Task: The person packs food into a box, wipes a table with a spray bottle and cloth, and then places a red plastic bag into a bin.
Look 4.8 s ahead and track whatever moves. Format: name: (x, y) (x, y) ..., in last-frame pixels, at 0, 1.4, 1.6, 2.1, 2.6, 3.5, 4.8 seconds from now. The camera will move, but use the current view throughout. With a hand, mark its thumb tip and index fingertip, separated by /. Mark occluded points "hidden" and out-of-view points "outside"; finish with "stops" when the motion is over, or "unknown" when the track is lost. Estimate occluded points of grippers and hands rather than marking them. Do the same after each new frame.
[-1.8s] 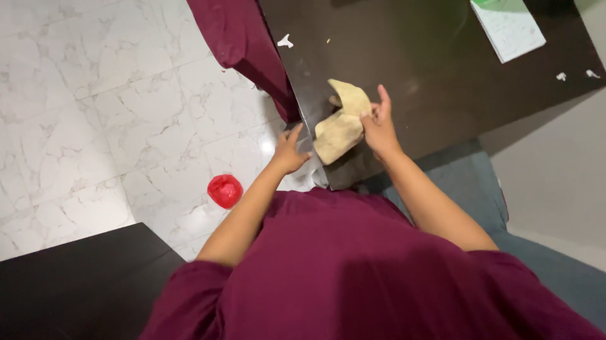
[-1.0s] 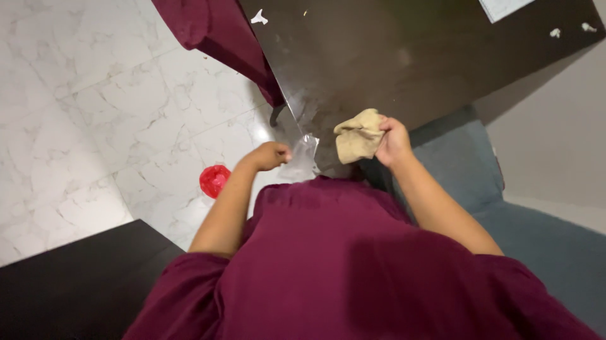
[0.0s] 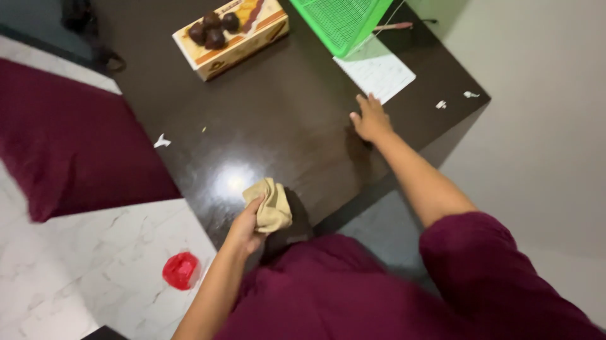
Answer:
beige cloth: (271, 205) (322, 119) (322, 119) (321, 118) (321, 117) (321, 119) (363, 141)
white notepad: (375, 68) (375, 68) (375, 68) (375, 68) (375, 68) (419, 62) (423, 60)
short black cable: (429, 21) (412, 31) (384, 57) (421, 34) stops
pink pen: (394, 26) (394, 26) (394, 26) (398, 27) (375, 81) (433, 57) (433, 57)
white charging cable: (379, 33) (379, 33) (379, 33) (379, 33) (421, 42) hidden (444, 77)
left hand: (261, 196)/(272, 196) (323, 116)/(320, 116) (323, 116)/(320, 117) (322, 115)/(320, 115) (322, 113)/(320, 115) (322, 115)/(320, 116) (280, 174)/(287, 171)
right hand: (351, 115)/(358, 97) (409, 45)/(409, 39) (389, 82)/(388, 79) (388, 37)/(382, 24) (382, 79)/(376, 67) (411, 63)/(425, 52) (375, 147)/(378, 151)

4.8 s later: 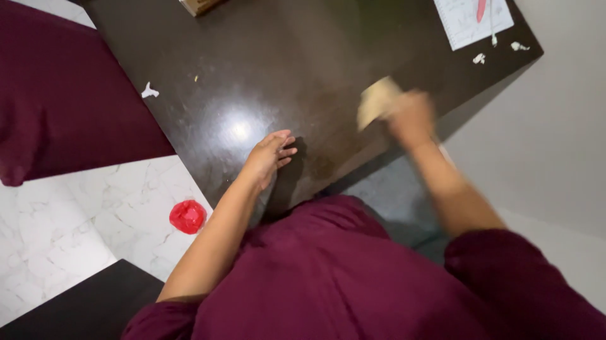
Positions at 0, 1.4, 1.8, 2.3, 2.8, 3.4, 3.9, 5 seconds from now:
beige cloth: (378, 101) (507, 26) (487, 54) (391, 92) (389, 43) (392, 46) (378, 20) outside
left hand: (281, 136)/(288, 133) (372, 128)/(362, 70) unknown
right hand: (391, 109)/(394, 114) (504, 49)/(500, 28) (492, 80)/(490, 56) (405, 109)/(404, 91) (396, 63)/(389, 41) (401, 66)/(396, 42) (391, 33)/(381, 21) (421, 13)/outside

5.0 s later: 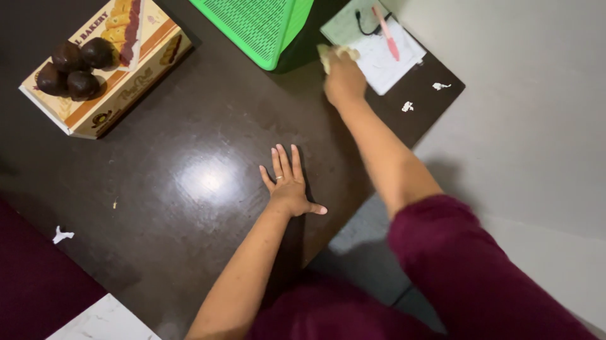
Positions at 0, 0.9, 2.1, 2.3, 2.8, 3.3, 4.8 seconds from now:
beige cloth: (333, 56) (421, 79) (278, 171) (253, 263) (210, 325) (193, 194) outside
white Y-shaped paper scrap: (62, 235) (62, 235) (62, 235) (62, 235) (62, 235) (62, 235) outside
left hand: (324, 215)/(288, 147) (324, 215)/(289, 148) (255, 218)/(205, 204) (222, 230)/(176, 223) (195, 239)/(157, 228) (168, 262)/(134, 248) (98, 339)/(107, 321)
right hand: (336, 77)/(332, 56) (416, 96)/(419, 89) (295, 198)/(294, 186) (276, 253)/(274, 250) (241, 282)/(236, 279) (214, 214)/(213, 206) outside

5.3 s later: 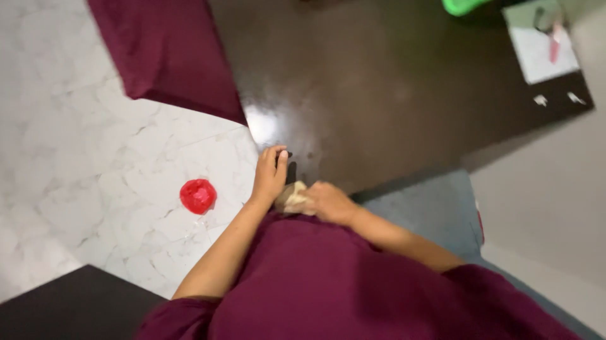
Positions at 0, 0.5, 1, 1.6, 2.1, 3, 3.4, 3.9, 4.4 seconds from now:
beige cloth: (295, 198) (340, 171) (369, 132) (110, 177) (33, 71) outside outside outside outside
left hand: (285, 153)/(284, 147) (302, 173)/(300, 167) (234, 185)/(238, 180) (99, 163)/(111, 152) (17, 53)/(28, 54) outside outside outside outside
right hand: (315, 205)/(307, 202) (343, 186)/(342, 182) (353, 146)/(359, 137) (85, 164)/(92, 161) outside outside outside outside outside

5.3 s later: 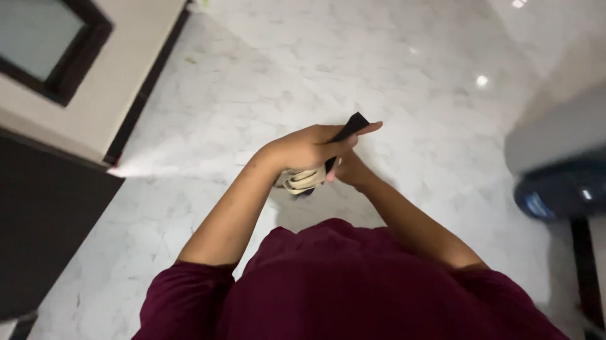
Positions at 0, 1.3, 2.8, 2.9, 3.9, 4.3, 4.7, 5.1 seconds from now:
beige cloth: (303, 179) outside outside outside outside outside outside outside
black strap with metal clips: (345, 137) outside outside outside outside outside outside outside
left hand: (356, 139)/(373, 130) outside outside outside outside outside outside outside
right hand: (323, 159)/(320, 150) outside outside outside outside outside outside outside

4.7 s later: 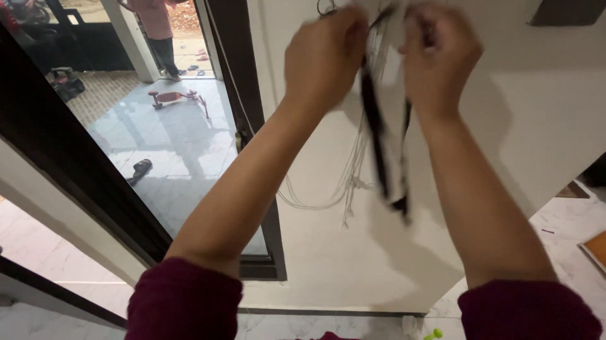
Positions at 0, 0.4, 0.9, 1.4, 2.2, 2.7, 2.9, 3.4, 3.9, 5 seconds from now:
beige cloth: (343, 161) (361, 86) (321, 171) (291, 236) (311, 313) outside outside outside outside outside
black strap with metal clips: (381, 137) (393, 107) (356, 127) (385, 108) (385, 108) hidden hidden hidden hidden hidden
left hand: (362, 34)/(358, 32) outside/(381, 6) (384, 41)/(373, 19) (264, 209)/(259, 199) (296, 263)/(309, 254) outside outside outside outside outside
right hand: (412, 22)/(412, 23) outside (386, 50)/(391, 45) (299, 219)/(286, 218) (318, 276)/(310, 283) outside outside outside outside outside

